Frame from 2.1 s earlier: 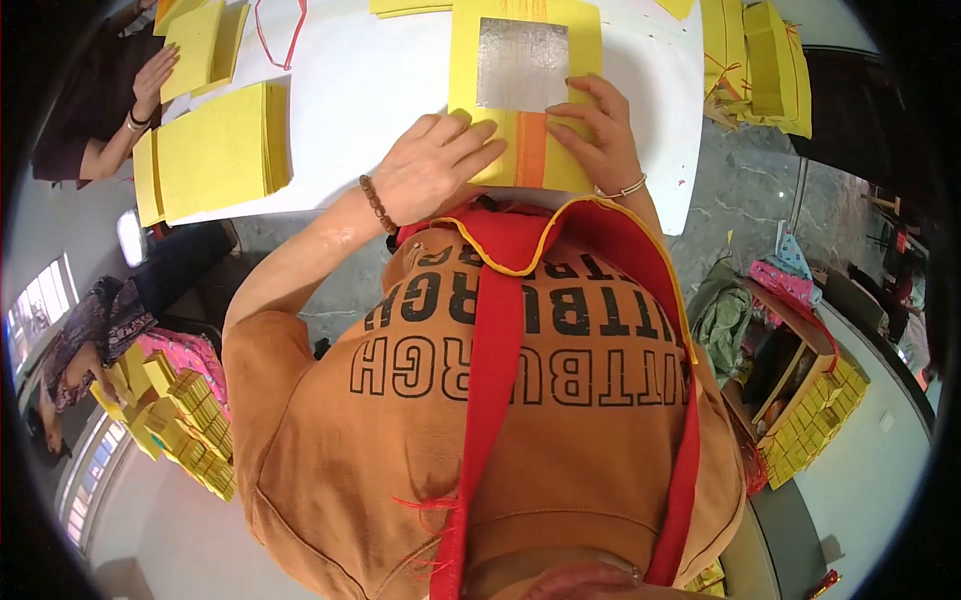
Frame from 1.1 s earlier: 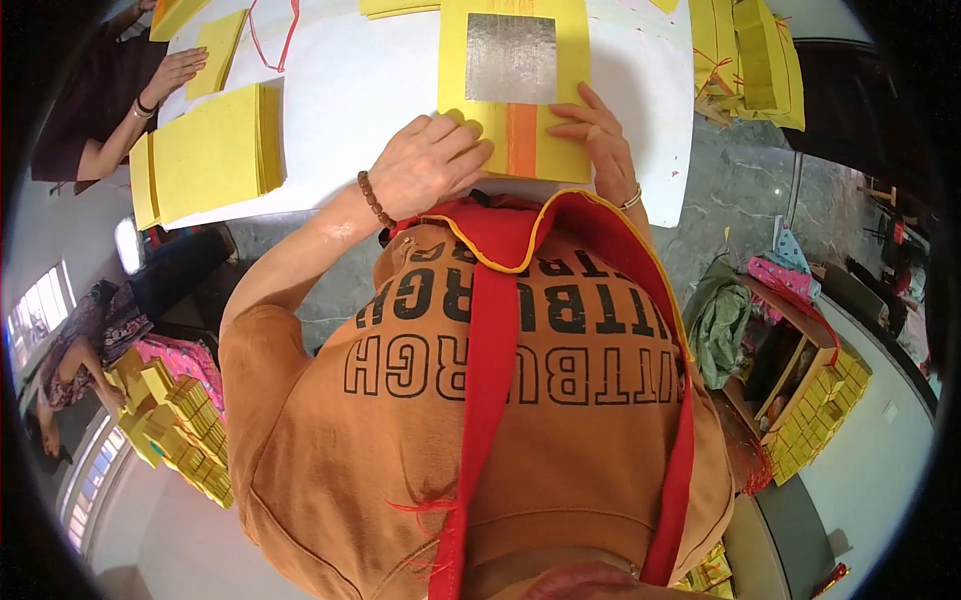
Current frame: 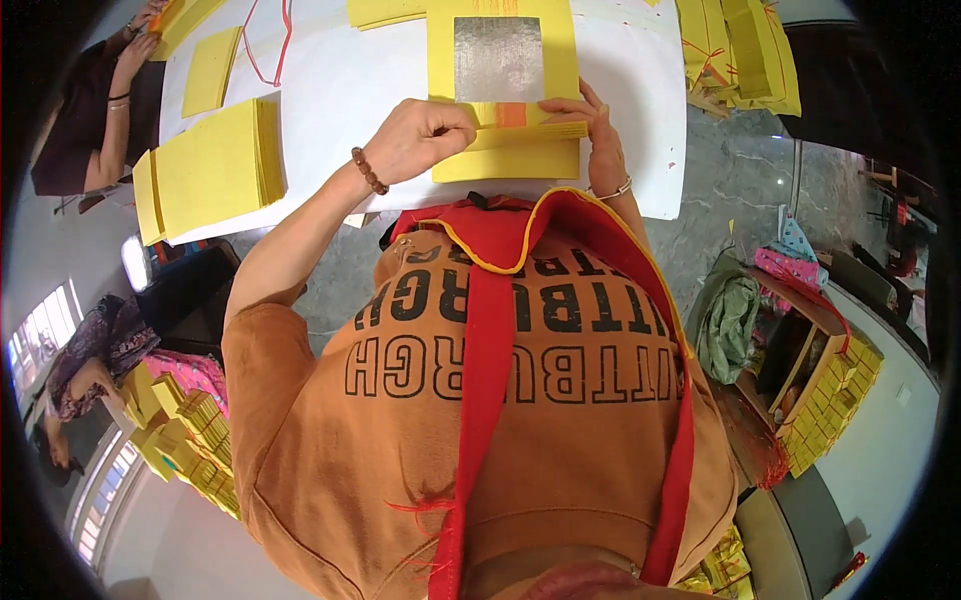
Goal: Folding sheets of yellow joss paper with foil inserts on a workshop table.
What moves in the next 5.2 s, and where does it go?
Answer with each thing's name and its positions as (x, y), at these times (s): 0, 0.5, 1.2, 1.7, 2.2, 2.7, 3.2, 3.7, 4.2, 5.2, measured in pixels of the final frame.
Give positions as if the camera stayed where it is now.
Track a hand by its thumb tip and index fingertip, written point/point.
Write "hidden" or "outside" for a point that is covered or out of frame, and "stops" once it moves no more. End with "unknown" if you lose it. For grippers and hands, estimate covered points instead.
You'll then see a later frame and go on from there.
yellow joss paper sheaf with foil: (500, 72) (501, 72) (500, 72) (501, 69) (503, 80) (499, 97) (500, 72) stops
left hand: (467, 134)/(463, 139) (469, 136)/(464, 143) (471, 136)/(465, 145) (472, 135)/(465, 141) (440, 129)/(478, 105) (459, 126)/(454, 121) (454, 88)/(450, 98) (453, 85)/(448, 87) (473, 72)/(448, 29) (500, 139)/(490, 66)
right hand: (605, 110)/(544, 119) (598, 121)/(543, 122) (598, 124)/(545, 123) (551, 140)/(544, 121) (556, 138)/(548, 119) (553, 137)/(551, 125) (543, 104)/(563, 61) (543, 91)/(561, 62) (543, 89)/(562, 62) (478, 104)/(489, 55)

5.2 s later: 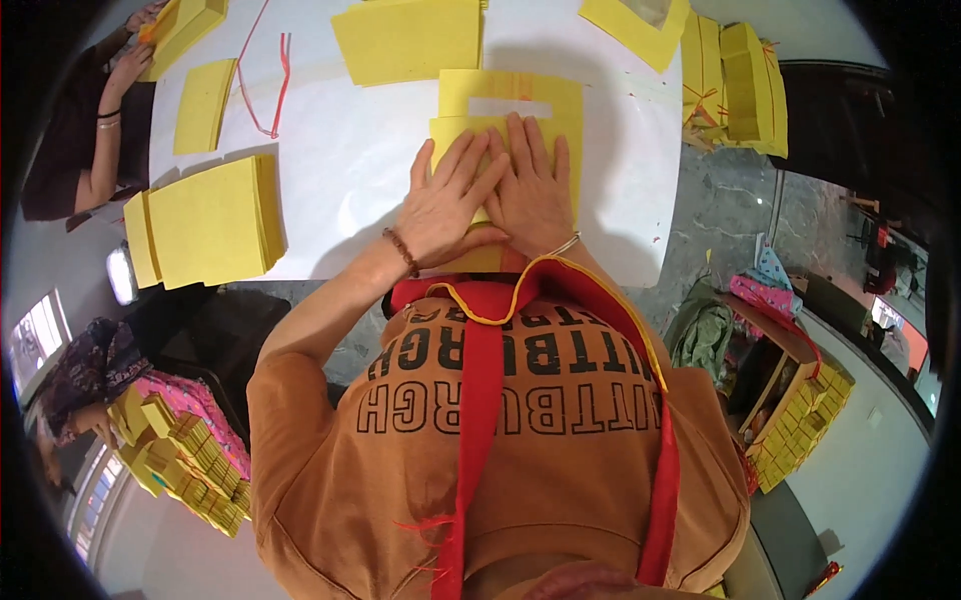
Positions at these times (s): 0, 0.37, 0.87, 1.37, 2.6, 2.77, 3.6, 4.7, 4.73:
yellow joss paper sheaf with foil: (502, 168) (504, 164) (420, 47) (420, 43) (397, 44) stops
left hand: (499, 224)/(495, 152) (502, 221)/(511, 160) (385, 92)/(424, 36) (402, 81)/(434, 37) (463, 266)/(486, 231) (470, 266)/(487, 233) (476, 228)/(469, 219) (454, 210)/(473, 190) (450, 205)/(471, 182)
right hand: (479, 184)/(494, 133) (519, 183)/(540, 129) (605, 179)/(601, 155) (580, 195)/(582, 170) (535, 201)/(531, 188) (539, 201)/(533, 188) (585, 209)/(544, 202) (551, 202)/(549, 179) (551, 201)/(549, 178)

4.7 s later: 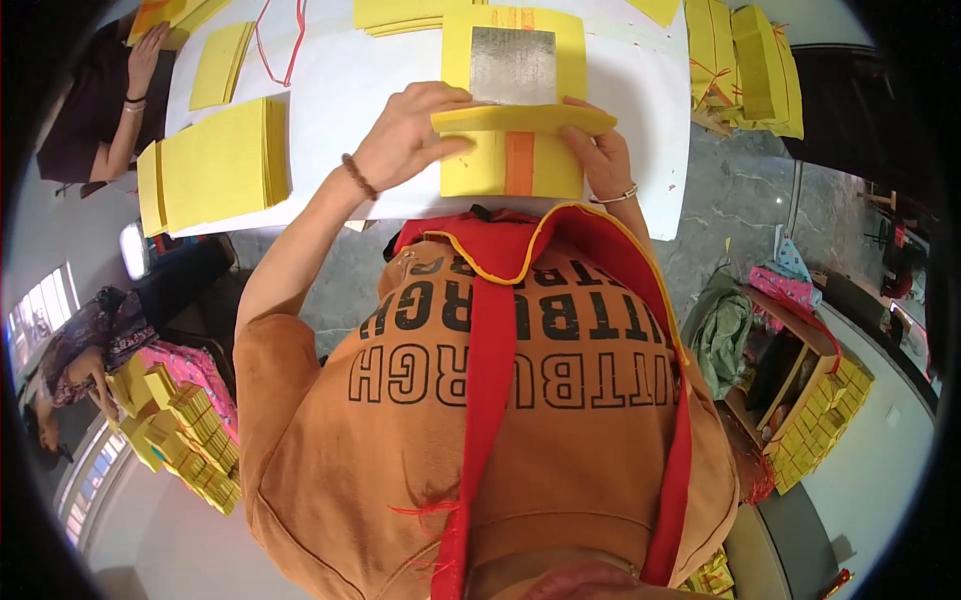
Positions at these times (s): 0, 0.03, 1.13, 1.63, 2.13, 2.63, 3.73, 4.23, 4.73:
yellow joss paper sheaf with foil: (515, 87) (514, 86) (511, 108) (510, 106) (512, 107) (512, 110) (512, 105) (456, 11) outside
left hand: (457, 134)/(476, 115) (454, 131)/(475, 108) (459, 114)/(465, 110) (452, 113)/(448, 109) (528, 147)/(534, 97) (477, 126)/(489, 91) (503, 171)/(514, 104) (447, 52)/(488, 4) (414, 22)/outside
right hand: (559, 137)/(556, 116) (559, 137)/(556, 115) (553, 136)/(563, 99) (555, 124)/(567, 94) (550, 133)/(560, 106) (487, 150)/(506, 96) (505, 142)/(520, 91) (615, 105)/(618, 71) (585, 126)/(584, 105)

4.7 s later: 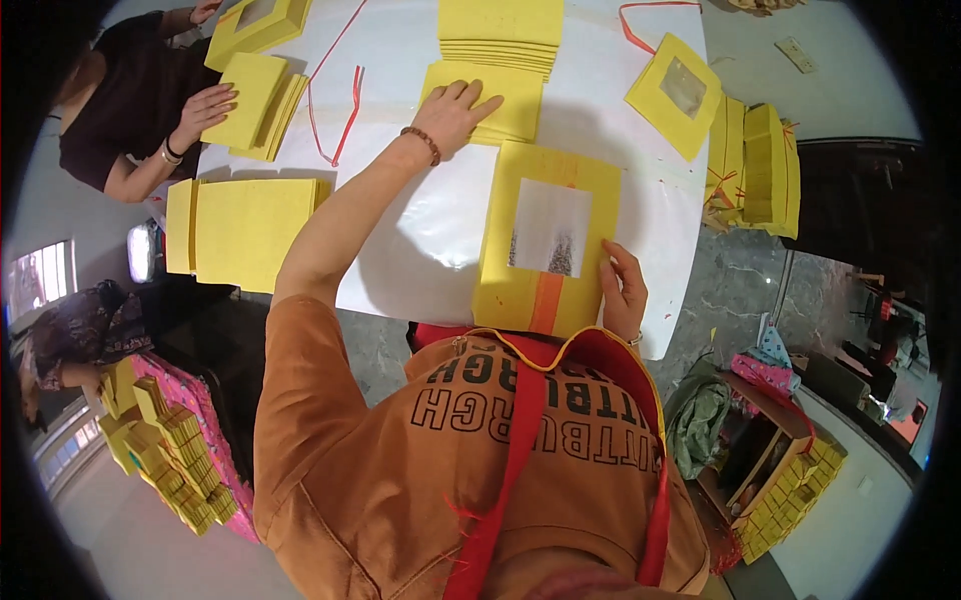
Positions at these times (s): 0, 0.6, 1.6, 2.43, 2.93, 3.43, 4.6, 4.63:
left hand: (463, 122)/(499, 96) (454, 127)/(498, 91) (502, 316)/(522, 292) (501, 283)/(499, 278) (500, 272)/(499, 269) (492, 281)/(511, 243) (497, 244)/(487, 244) (496, 243)/(487, 244)
right hand: (605, 266)/(607, 245) (563, 285)/(566, 259) (578, 268)/(561, 259) (614, 262)/(567, 259) (571, 281)/(570, 248) (571, 278)/(572, 254) (579, 271)/(601, 235) (579, 270)/(599, 236)

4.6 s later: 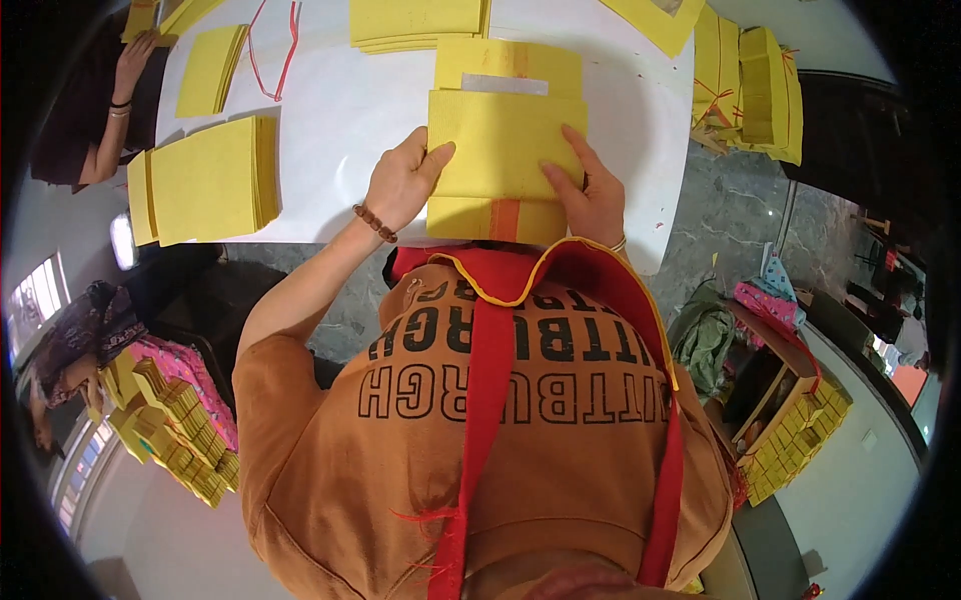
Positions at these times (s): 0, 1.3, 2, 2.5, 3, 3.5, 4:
yellow joss paper sheaf with foil: (505, 145) (504, 147) (501, 145) (503, 145) outside (425, 12) (421, 4)
left hand: (448, 146)/(441, 152) (523, 184)/(525, 124) (480, 194)/(481, 125) (487, 194)/(504, 142) (383, 18)/outside (391, 41)/(440, 8) (394, 40)/outside
right hand: (545, 169)/(567, 130) (525, 169)/(548, 127) (466, 178)/(486, 125) (520, 163)/(543, 110) (599, 163)/(598, 135) (575, 170)/(577, 145) (535, 178)/(538, 149)

